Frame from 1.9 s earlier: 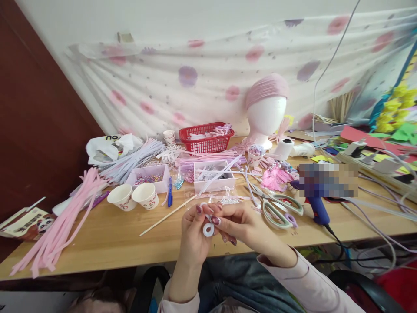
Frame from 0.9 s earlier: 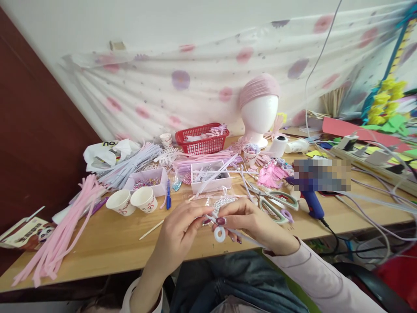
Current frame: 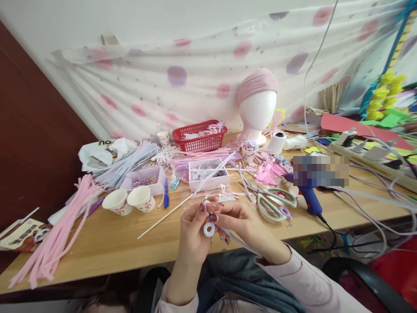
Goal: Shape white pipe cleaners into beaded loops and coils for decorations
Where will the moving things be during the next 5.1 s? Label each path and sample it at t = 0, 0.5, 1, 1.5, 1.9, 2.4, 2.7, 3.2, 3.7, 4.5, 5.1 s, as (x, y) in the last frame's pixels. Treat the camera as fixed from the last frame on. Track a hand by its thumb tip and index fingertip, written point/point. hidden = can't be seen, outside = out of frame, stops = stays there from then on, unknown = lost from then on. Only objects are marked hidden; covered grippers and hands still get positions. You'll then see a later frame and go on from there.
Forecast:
white pipe cleaner with loops: (210, 223) (212, 222) (212, 210) (209, 207) (210, 207) (206, 220) (202, 225) (200, 224) (204, 226) (207, 225) (218, 222)
left hand: (206, 205)/(214, 210) (208, 204)/(211, 205) (201, 198)/(209, 194) (209, 211)/(204, 203) (210, 210)/(206, 202) (209, 220)/(210, 220) (200, 221)/(202, 217) (196, 216)/(204, 213) (197, 219)/(206, 213) (206, 215)/(212, 209) (204, 217)/(204, 200)
right hand: (209, 217)/(214, 232) (207, 214)/(220, 230) (209, 203)/(209, 218) (208, 206)/(203, 204) (212, 203)/(213, 209) (206, 213)/(210, 221) (200, 217)/(208, 228) (203, 222)/(209, 229) (203, 223)/(211, 227) (205, 218)/(218, 224) (219, 217)/(226, 221)

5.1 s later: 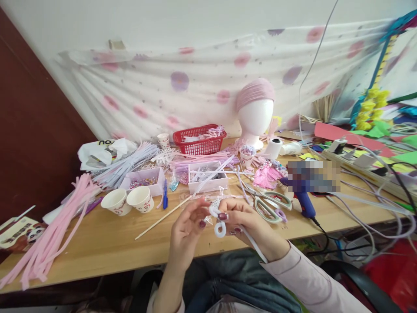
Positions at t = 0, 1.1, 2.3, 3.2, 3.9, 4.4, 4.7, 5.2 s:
white pipe cleaner with loops: (219, 220) (210, 226) (216, 212) (212, 222) (224, 234) (225, 240) (224, 238) (225, 234)
left hand: (204, 216)/(204, 199) (212, 216)/(205, 224) (213, 207)/(214, 212) (203, 217)/(212, 201) (209, 231)/(215, 231) (212, 235)/(220, 240) (211, 231)/(219, 232) (210, 226)/(222, 227)
right hand: (220, 215)/(226, 220) (216, 229)/(220, 244) (219, 217)/(218, 217) (215, 222)/(217, 224) (224, 230)/(220, 235) (221, 236)/(222, 240) (222, 235)/(221, 238) (222, 230)/(223, 232)

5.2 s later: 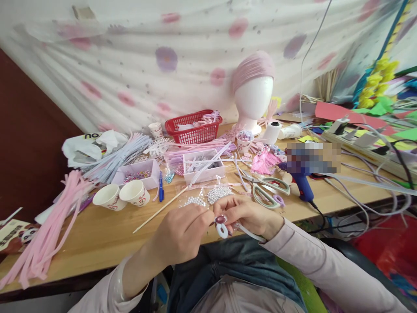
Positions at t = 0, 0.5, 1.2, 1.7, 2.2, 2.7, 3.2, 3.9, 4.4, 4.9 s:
white pipe cleaner with loops: (221, 226) (206, 215) (212, 210) (215, 192) (217, 195) (215, 196) (214, 194) (215, 196) (211, 193) (207, 194)
left hand: (205, 220)/(218, 220) (204, 219)/(201, 226) (210, 207)/(205, 220) (213, 188)/(211, 192) (214, 191)/(214, 190) (221, 199)/(222, 196) (219, 200)/(218, 201) (219, 199)/(219, 203) (212, 195)/(212, 194) (207, 191)/(209, 193)
right hand: (219, 222)/(220, 224) (214, 223)/(214, 233) (218, 215)/(223, 224) (218, 192)/(222, 202) (220, 194)/(212, 194) (221, 187)/(222, 193) (218, 187)/(223, 199) (215, 193)/(227, 210) (213, 205)/(212, 206) (215, 206)/(215, 213)

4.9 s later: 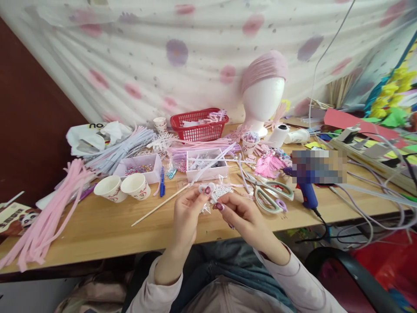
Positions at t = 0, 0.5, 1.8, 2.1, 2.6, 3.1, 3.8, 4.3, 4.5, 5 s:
white pipe cleaner with loops: (210, 193) (207, 194) (215, 195) (217, 199) (221, 201) (221, 202) (219, 201) (215, 202) (215, 203) (217, 205)
left hand: (211, 190)/(212, 192) (205, 192)/(204, 198) (217, 197)/(218, 202) (218, 198)/(218, 205) (223, 200)/(224, 205) (224, 200)/(223, 206) (215, 198)/(224, 208) (209, 200)/(214, 209) (209, 199)/(214, 203) (214, 200)/(219, 204)
right hand: (218, 205)/(217, 212) (226, 196)/(223, 201) (221, 193)/(216, 194) (227, 194)/(217, 193) (233, 203)/(222, 198) (233, 204)/(223, 201) (226, 200)/(231, 208) (222, 198)/(227, 209) (223, 198)/(228, 210) (222, 206)/(220, 206)

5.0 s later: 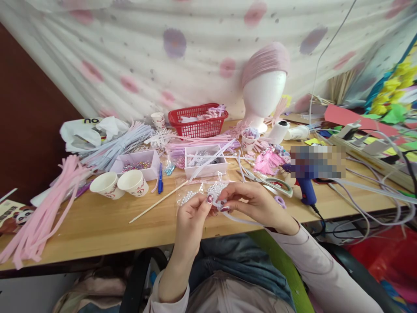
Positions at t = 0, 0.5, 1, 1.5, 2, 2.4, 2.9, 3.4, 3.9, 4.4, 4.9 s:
white pipe cleaner with loops: (216, 203) (212, 197) (200, 188) (204, 192) (211, 195) (209, 198) (213, 194) (218, 208) (214, 207) (208, 195) (212, 197)
left hand: (212, 197)/(218, 202) (209, 195)/(213, 196) (193, 189)/(199, 191) (206, 192)/(208, 193) (211, 194)/(215, 197) (210, 194)/(216, 199) (212, 195)/(217, 195) (221, 210)/(222, 215) (217, 207)/(217, 210) (204, 193)/(213, 196) (211, 195)/(213, 199)
right hand: (221, 203)/(218, 203) (222, 206)/(216, 190) (224, 193)/(221, 199) (222, 196)/(217, 197) (220, 189)/(218, 193) (217, 192)/(217, 196) (218, 189)/(219, 190) (225, 210)/(221, 206) (223, 209)/(218, 202) (219, 200)/(216, 196) (218, 204)/(220, 208)

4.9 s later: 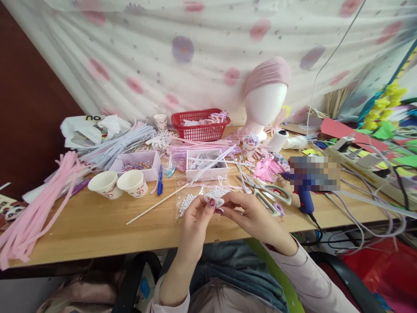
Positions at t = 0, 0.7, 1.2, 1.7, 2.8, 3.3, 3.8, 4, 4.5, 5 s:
white pipe cleaner with loops: (214, 201) (218, 205) (218, 205) (221, 205) (224, 206) (225, 207) (220, 202) (218, 206) (197, 195) (199, 194)
left hand: (214, 199)/(215, 203) (221, 195)/(218, 212) (216, 196)/(215, 215) (219, 197)/(215, 214) (218, 199)/(213, 215) (220, 203)/(217, 216) (216, 193)/(218, 206) (217, 194)/(217, 201) (196, 189)/(195, 198) (198, 194)/(198, 193)
right hand: (220, 208)/(222, 212) (230, 203)/(227, 214) (226, 210)/(222, 219) (229, 206)/(224, 210) (222, 202)/(231, 216) (227, 205)/(238, 217) (219, 209)/(217, 207) (215, 214)/(216, 218) (227, 203)/(231, 210) (218, 204)/(217, 220)

